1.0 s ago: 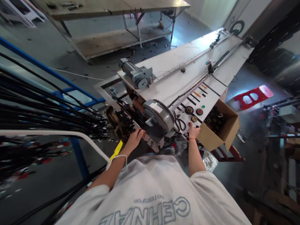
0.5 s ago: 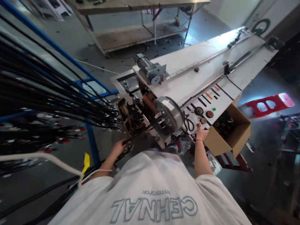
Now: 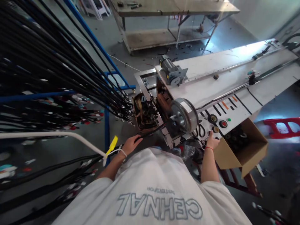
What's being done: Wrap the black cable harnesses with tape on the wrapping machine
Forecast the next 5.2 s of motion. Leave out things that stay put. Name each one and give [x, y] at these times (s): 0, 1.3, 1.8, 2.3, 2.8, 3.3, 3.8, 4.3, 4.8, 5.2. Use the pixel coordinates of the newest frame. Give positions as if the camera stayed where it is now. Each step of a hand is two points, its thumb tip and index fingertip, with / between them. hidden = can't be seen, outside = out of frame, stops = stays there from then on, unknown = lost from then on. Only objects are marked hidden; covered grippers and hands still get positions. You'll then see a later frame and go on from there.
left hand: [142, 139]/[142, 139] [166, 122]/[165, 128] [168, 126]/[166, 132] [167, 125]/[164, 133] [161, 127]/[159, 133] [166, 121]/[165, 128] [159, 130]/[156, 135] [168, 122]/[166, 127] [169, 121]/[167, 127] [158, 135]/[154, 137]

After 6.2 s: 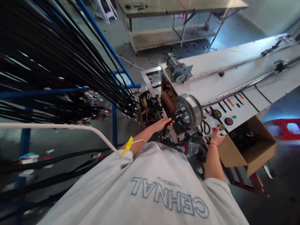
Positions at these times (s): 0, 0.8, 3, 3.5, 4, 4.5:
black cable harness: [210, 104] [208, 104] hidden [205, 100] [207, 97] [207, 102]
black-handled scissors: [204, 126] [204, 126] hidden hidden [188, 140] [201, 136]
left hand: [173, 119]/[173, 124] [169, 124]/[169, 123] [181, 116]/[178, 116] [180, 109]/[176, 107] [175, 108]/[174, 106] [171, 110]/[169, 112]

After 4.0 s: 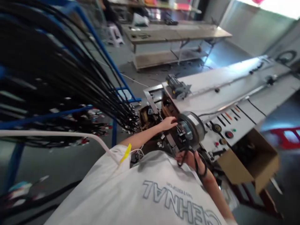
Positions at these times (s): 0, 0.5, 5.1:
black-handled scissors: [195, 159] [206, 153] hidden
left hand: [178, 124]/[177, 122] [174, 126]/[172, 127] unknown
right hand: [196, 150]/[181, 159] [207, 149]/[201, 158] outside

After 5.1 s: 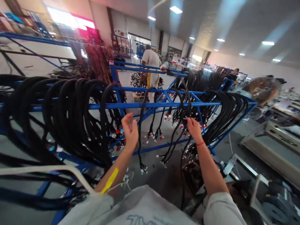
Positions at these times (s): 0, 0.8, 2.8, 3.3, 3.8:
black cable harness: hidden hidden [167, 129] [198, 169] outside
left hand: [136, 120]/[133, 115] [149, 126]/[150, 126] [168, 101]/[170, 107] unknown
right hand: [190, 118]/[187, 120] [193, 117]/[192, 116] unknown

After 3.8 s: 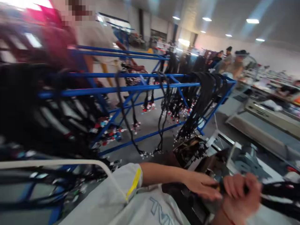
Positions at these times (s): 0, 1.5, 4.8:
black cable harness: [218, 187] [206, 174] hidden
left hand: [218, 198]/[206, 198] [207, 170]/[201, 169] unknown
right hand: [245, 175]/[238, 185] [209, 177]/[213, 179] outside

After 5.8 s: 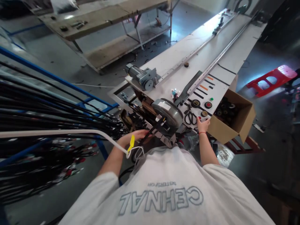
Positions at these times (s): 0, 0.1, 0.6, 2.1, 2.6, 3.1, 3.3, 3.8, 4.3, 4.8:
black cable harness: hidden [150, 130] [153, 128] [149, 130] [153, 130] [151, 131] [152, 130] [147, 139] [149, 132] [152, 126]

